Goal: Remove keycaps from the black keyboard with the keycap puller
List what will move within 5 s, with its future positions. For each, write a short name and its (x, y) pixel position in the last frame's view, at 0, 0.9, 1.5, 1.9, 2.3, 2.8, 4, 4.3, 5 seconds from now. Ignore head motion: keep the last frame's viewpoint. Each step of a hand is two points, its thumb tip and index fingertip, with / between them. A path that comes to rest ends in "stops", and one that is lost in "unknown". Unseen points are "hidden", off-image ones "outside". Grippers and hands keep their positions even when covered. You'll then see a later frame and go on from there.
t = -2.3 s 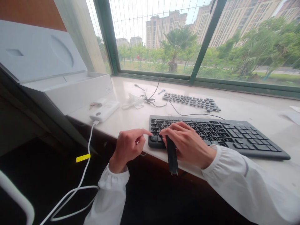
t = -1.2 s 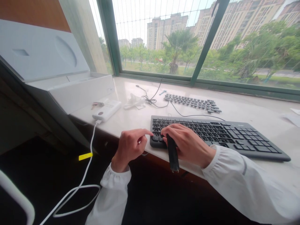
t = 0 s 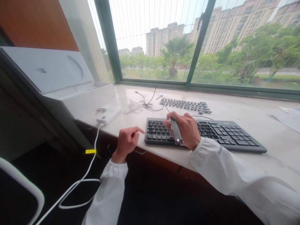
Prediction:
dark gray keycap puller tool: (176, 131) (176, 116) (158, 113) (156, 114) (161, 118) (156, 116) (157, 116) (157, 116) (151, 116)
left hand: (136, 133)/(144, 134) (151, 143)/(149, 135) (150, 140)/(148, 136) (150, 139)/(149, 136) (148, 138)/(148, 137) (148, 138)/(148, 136) (149, 143)/(148, 136) (149, 142)/(148, 136) (147, 137)/(148, 134)
right hand: (165, 122)/(168, 122) (157, 124)/(166, 129) (152, 126)/(156, 133) (151, 125)/(154, 133) (150, 124)/(156, 135) (148, 123)/(151, 131) (148, 124)/(151, 126) (149, 124)/(150, 129) (147, 123)/(149, 125)

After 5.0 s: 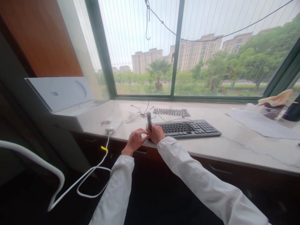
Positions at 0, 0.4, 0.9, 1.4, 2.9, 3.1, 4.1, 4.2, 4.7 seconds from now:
dark gray keycap puller tool: (150, 121) (152, 120) (154, 121) (154, 121) (151, 124) (164, 119) (186, 109) (185, 110) (180, 111)
left hand: (150, 136)/(149, 135) (149, 136)/(149, 135) (150, 136)/(150, 135) (149, 136)/(149, 135) (149, 137)/(151, 137) (150, 135)/(150, 133) (153, 111)/(153, 111) (154, 111)/(154, 111) (154, 113)/(154, 114)
right hand: (148, 126)/(149, 128) (149, 126)/(149, 128) (149, 127)/(151, 131) (148, 126)/(150, 133) (148, 126)/(149, 129) (156, 121)/(156, 126) (183, 112)/(185, 115) (182, 113)/(183, 116) (179, 114)/(180, 117)

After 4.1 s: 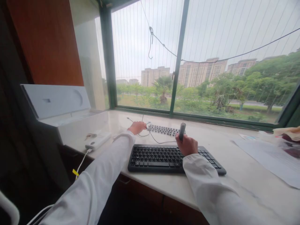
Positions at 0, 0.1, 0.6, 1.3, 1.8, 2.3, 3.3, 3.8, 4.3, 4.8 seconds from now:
dark gray keycap puller tool: (182, 131) (180, 132) (174, 133) (175, 133) (174, 133) (174, 133) (174, 133) (175, 133) (178, 133) (165, 144)
left hand: (146, 128)/(146, 128) (147, 128)/(147, 128) (148, 130)/(148, 131) (148, 129)/(149, 131) (145, 131)/(146, 135) (151, 132)/(149, 130) (150, 132)/(149, 129) (153, 122)/(153, 123) (141, 151)/(141, 151) (138, 165)/(138, 159)
right hand: (178, 135)/(180, 138) (176, 136)/(178, 139) (172, 137)/(174, 140) (172, 137)/(174, 140) (172, 137)/(173, 140) (172, 137)/(173, 139) (172, 137)/(173, 139) (172, 137)/(173, 139) (166, 135)/(167, 142) (152, 149)/(153, 148)

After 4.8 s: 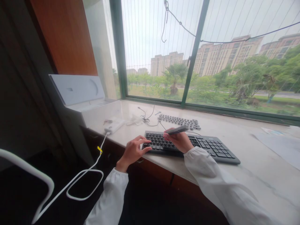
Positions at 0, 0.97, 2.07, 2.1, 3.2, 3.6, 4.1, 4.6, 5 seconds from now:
dark gray keycap puller tool: (177, 131) (160, 130) (161, 130) (161, 130) (159, 127) (158, 129) (158, 130) (152, 131) (148, 134)
right hand: (165, 135)/(165, 135) (150, 136)/(155, 143) (152, 137)/(153, 141) (151, 137)/(153, 141) (150, 135)/(150, 140) (151, 136)/(154, 144) (151, 137)/(153, 139) (147, 139)/(149, 139) (145, 140)/(147, 138)

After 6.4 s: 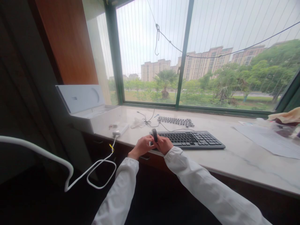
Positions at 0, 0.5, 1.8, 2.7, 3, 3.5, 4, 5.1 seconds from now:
dark gray keycap puller tool: (155, 135) (155, 135) (154, 135) (160, 130) (155, 131) (153, 135) (153, 137) (155, 133)

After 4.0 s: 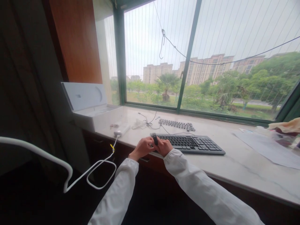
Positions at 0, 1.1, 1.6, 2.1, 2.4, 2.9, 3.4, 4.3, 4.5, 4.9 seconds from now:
dark gray keycap puller tool: (155, 139) (157, 135) (156, 137) (159, 133) (173, 132) (184, 133) (183, 132) (183, 131) (183, 130) (177, 132)
small black keycap: hidden hidden hidden hidden (153, 143) (168, 135) (171, 133) (167, 120) (166, 120) hidden
left hand: (156, 148)/(155, 149) (156, 148)/(156, 148) (155, 146)/(155, 147) (156, 147)/(156, 146) (155, 142)/(154, 142) (168, 136)/(166, 134) (172, 135)/(169, 133) (168, 122)/(166, 121) (167, 122)/(165, 121) (165, 124)/(164, 124)
right hand: (153, 142)/(154, 142) (153, 140)/(154, 140) (153, 141)/(154, 140) (155, 138)/(156, 139) (165, 132)/(165, 133) (174, 132)/(178, 129) unknown

